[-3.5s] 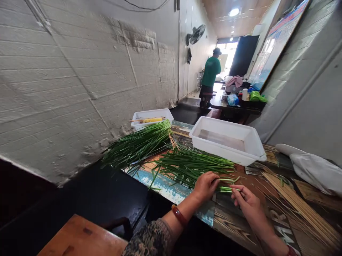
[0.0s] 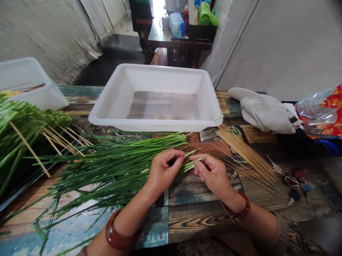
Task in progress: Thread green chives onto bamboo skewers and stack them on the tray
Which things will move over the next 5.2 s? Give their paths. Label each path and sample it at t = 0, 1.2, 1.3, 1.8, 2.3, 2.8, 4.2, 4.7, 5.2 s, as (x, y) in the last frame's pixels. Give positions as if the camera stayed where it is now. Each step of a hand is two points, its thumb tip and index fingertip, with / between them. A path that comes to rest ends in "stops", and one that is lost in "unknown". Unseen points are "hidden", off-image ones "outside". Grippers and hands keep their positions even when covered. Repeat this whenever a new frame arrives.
bamboo skewer: (216, 198) (216, 197) (216, 197) (216, 198) (216, 206) (226, 215) (210, 208) (216, 205) (215, 200)
small bunch of green chives: (126, 189) (124, 191) (124, 191) (128, 190) (118, 200) (117, 212) (122, 203) stops
left hand: (182, 157)/(186, 159) (185, 159)/(189, 161) (185, 159)/(189, 161) (190, 164)/(193, 164) (191, 165)/(188, 171) (192, 168)/(186, 181) (182, 154)/(180, 157) (189, 159)/(190, 162) (186, 161)/(190, 162)
right hand: (194, 161)/(189, 160) (193, 159)/(191, 160) (194, 159)/(193, 154) (193, 160)/(192, 157) (193, 168)/(194, 177) (194, 175)/(192, 184) (191, 168)/(191, 170) (195, 167)/(191, 162) (195, 165)/(190, 161)

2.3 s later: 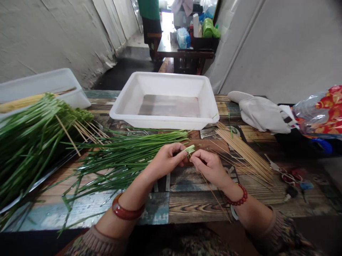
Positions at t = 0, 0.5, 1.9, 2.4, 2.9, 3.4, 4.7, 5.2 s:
bamboo skewer: (211, 189) (219, 196) (206, 194) (211, 190) (210, 186) stops
small bunch of green chives: (131, 176) (130, 183) (132, 183) stops
left hand: (190, 153)/(188, 159) (190, 155)/(185, 167) (183, 147)/(182, 151) (189, 150)/(190, 152) (186, 152)/(190, 153) (187, 151)/(189, 153) (186, 151)/(188, 155) (188, 152)/(189, 157)
right hand: (192, 158)/(193, 165) (192, 162)/(191, 171) (191, 159)/(191, 161) (194, 157)/(191, 154) (194, 156)/(190, 154) (193, 156)/(190, 154) (193, 155)/(191, 152) (193, 156)/(192, 147)

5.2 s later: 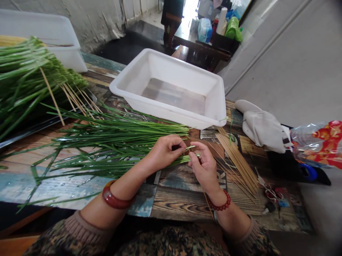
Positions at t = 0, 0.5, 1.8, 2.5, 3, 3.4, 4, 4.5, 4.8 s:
single green chive: hidden hidden (185, 140) (188, 147) (188, 147) (189, 147) stops
left hand: (186, 148)/(186, 153) (185, 156)/(183, 161) (183, 144)/(187, 145) (185, 149)/(185, 152) (185, 148)/(184, 152) (183, 147)/(184, 151) (183, 147)/(184, 151) stops
right hand: (190, 153)/(191, 145) (192, 151)/(190, 150) (188, 154)/(188, 156) (190, 153)/(187, 151) stops

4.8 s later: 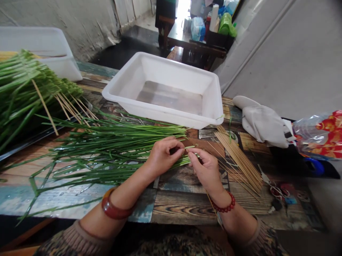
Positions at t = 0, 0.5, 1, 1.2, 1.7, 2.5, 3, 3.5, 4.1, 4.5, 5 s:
bamboo skewer: (205, 189) (204, 189) (205, 190) (205, 190) (204, 191) (206, 191) (203, 189) (203, 191) (190, 196) (190, 191) (197, 188)
small bunch of green chives: (122, 172) (121, 174) (121, 174) (122, 174) (123, 173) (122, 173) (118, 172) (119, 174) (108, 179) (109, 179) (116, 178)
single green chive: hidden hidden hidden hidden hidden hidden hidden hidden (178, 150) (180, 146) (186, 146)
left hand: (183, 149)/(185, 152) (182, 148)/(183, 153) (183, 149)/(184, 154) (183, 149)/(184, 155) (184, 149)/(184, 155) (187, 157)/(188, 156) (182, 149)/(182, 151) (185, 153)/(178, 161) (174, 146)/(176, 148) (174, 146)/(176, 150) (181, 148)/(181, 153)
right hand: (189, 153)/(185, 152) (189, 154)/(185, 152) (190, 154)/(185, 152) (189, 153)/(185, 152) (189, 154)/(190, 144) (198, 149)/(191, 148) (188, 156)/(186, 164) (187, 156)/(186, 162) (181, 167)/(183, 170) (183, 161)/(183, 163) (188, 156)/(182, 151)

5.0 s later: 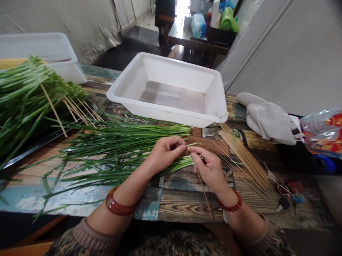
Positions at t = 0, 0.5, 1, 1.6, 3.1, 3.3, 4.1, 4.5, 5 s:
bamboo skewer: (203, 186) (206, 188) (207, 187) (207, 188) (208, 188) (208, 187) (208, 189) (205, 190) (207, 192)
small bunch of green chives: (123, 177) (122, 179) (123, 177) (123, 177) (124, 176) (124, 176) (117, 179) stops
left hand: (186, 147)/(185, 151) (185, 148)/(185, 152) (185, 147)/(186, 151) (185, 148)/(186, 152) (185, 148)/(186, 153) (185, 148)/(186, 153) (183, 153)/(183, 160) (172, 142)/(175, 144) (172, 142)/(171, 145)
right hand: (192, 154)/(186, 149) (191, 154)/(185, 150) (192, 154)/(185, 149) (192, 154)/(185, 150) (192, 154)/(186, 151) (191, 154)/(187, 153) (188, 154)/(189, 156) (188, 155)/(188, 151) (189, 154)/(186, 151)

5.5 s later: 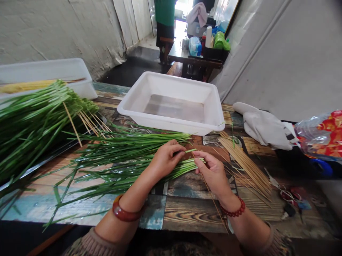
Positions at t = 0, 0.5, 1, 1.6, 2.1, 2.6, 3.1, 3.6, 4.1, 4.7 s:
bamboo skewer: (210, 193) (212, 194) (212, 193) (213, 194) (212, 195) (212, 195) (211, 196) (213, 201) (211, 200) (219, 197)
single green chive: (189, 151) (191, 150) (191, 151) (192, 151) (193, 152) (192, 158) hidden hidden hidden hidden
single green chive: hidden hidden hidden hidden hidden hidden hidden hidden (183, 137) (192, 142)
left hand: (183, 152)/(187, 152) (187, 153)/(189, 155) (187, 153)/(189, 156) (188, 153)/(190, 157) (188, 155)/(189, 161) (190, 158)/(190, 164) (190, 163)/(190, 164) (179, 145)/(181, 145) (179, 141)/(179, 140) (190, 147)/(187, 148)

